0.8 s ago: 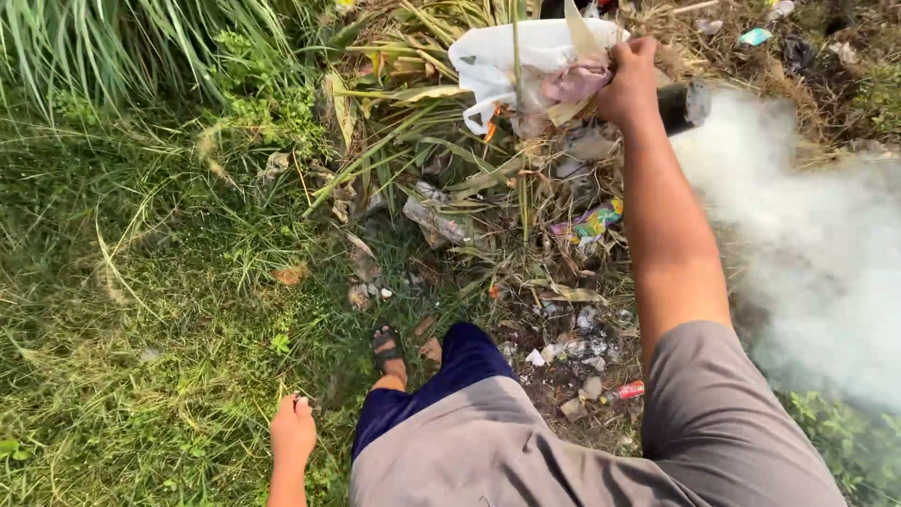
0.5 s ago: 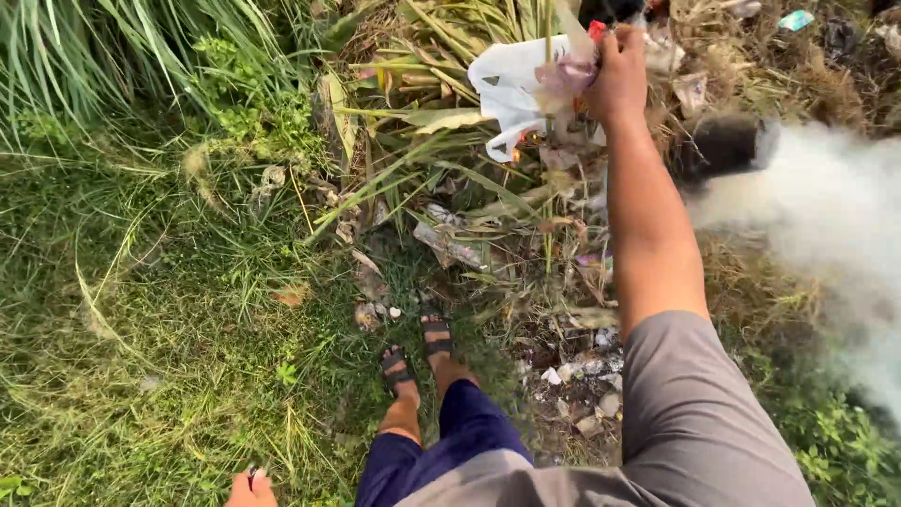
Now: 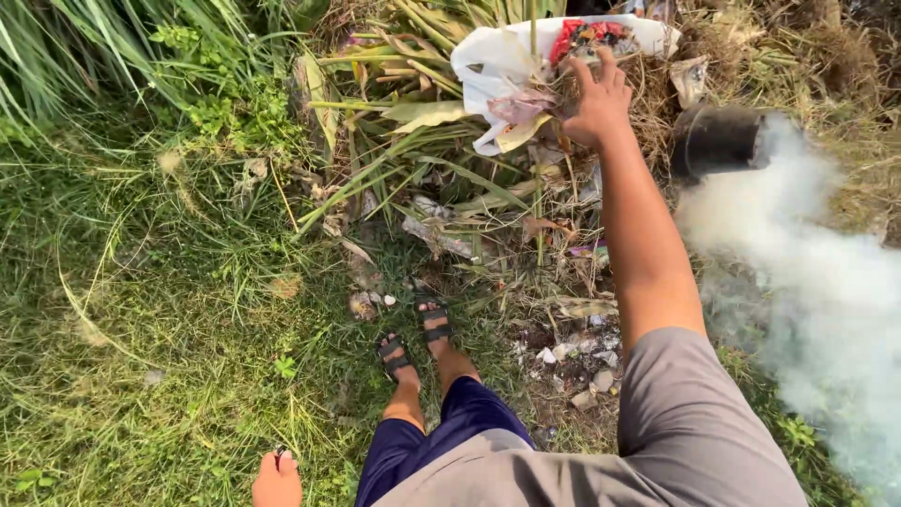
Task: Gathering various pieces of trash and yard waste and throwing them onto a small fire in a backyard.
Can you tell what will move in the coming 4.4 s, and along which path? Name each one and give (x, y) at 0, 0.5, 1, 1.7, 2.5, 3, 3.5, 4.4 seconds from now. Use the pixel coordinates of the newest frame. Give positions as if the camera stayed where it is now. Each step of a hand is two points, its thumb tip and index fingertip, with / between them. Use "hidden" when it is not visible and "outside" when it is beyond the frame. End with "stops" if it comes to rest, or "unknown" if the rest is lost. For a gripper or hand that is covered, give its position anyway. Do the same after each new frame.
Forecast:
small purple lighter: (277, 455) (285, 404) (221, 418) (145, 415) (135, 343) (131, 307) (51, 269) (175, 144)
crumpled clump of dried leaves: (252, 175) (252, 175) (252, 175) (252, 175) (219, 193) (190, 209) outside (263, 235)
left hand: (287, 453)/(280, 457) (292, 404)/(286, 405) (224, 420)/(222, 418) (146, 414)/(148, 414) unknown
right hand: (567, 127)/(573, 60) (579, 238)/(587, 224) (499, 375)/(503, 370) (340, 338)/(348, 327) (296, 172)/(287, 164) (211, 230)/(215, 212) (58, 160)/(70, 143) (308, 219)/(322, 194)

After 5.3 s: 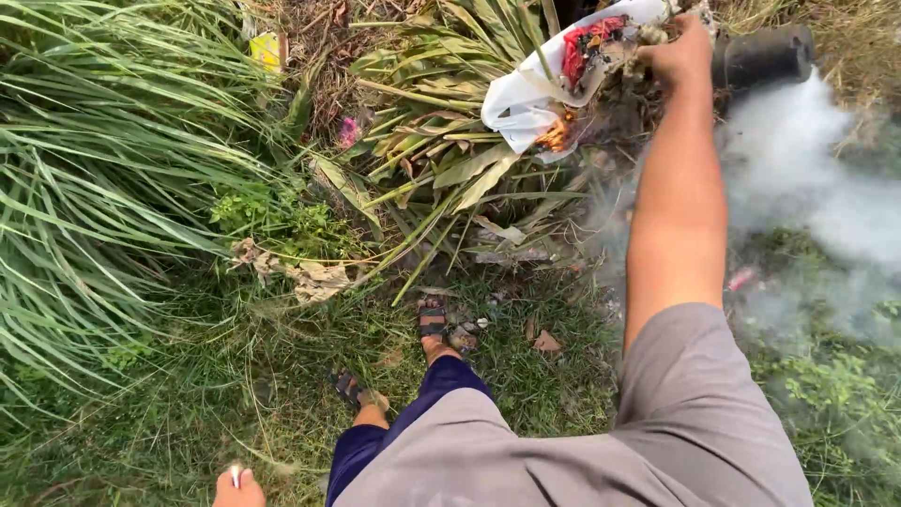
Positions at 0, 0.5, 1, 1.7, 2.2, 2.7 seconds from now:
small purple lighter: (235, 476) (248, 391) (263, 365) (229, 405) (297, 490) outside
left hand: (249, 462)/(238, 460) (259, 390)/(250, 385) (272, 368)/(268, 359) (237, 411)/(230, 404) (303, 498)/(295, 487) outside
right hand: (649, 45)/(681, 15) (711, 152)/(724, 135) (474, 506)/(472, 505) outside outside outside

